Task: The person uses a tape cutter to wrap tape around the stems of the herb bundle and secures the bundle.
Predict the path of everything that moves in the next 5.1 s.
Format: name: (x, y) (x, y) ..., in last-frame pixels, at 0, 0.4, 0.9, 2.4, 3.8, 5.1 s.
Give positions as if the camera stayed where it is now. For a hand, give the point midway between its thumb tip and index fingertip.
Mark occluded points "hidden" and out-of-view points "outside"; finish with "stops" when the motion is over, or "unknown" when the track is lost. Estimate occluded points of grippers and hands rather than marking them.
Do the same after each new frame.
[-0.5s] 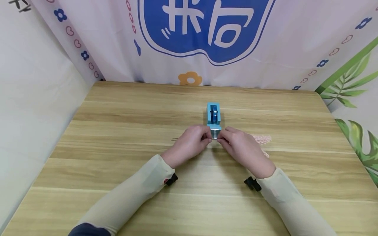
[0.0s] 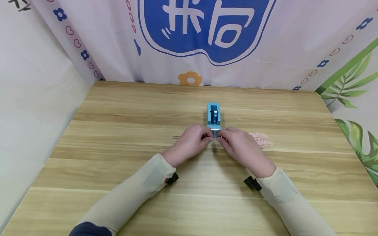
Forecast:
pink herb sprig bundle: (259, 140) (259, 139) (256, 135) (255, 136) (256, 132) (257, 135)
left hand: (208, 140) (207, 139) (207, 139) (206, 121) (207, 121) (205, 131)

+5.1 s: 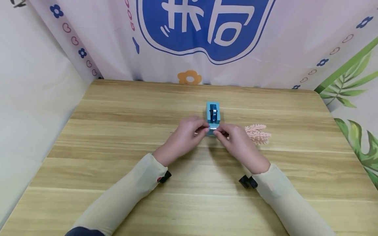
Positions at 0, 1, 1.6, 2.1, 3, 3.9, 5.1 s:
pink herb sprig bundle: (256, 134) (259, 138) (262, 140) (263, 141) (260, 143) (258, 140) hidden
left hand: (204, 130) (206, 140) stops

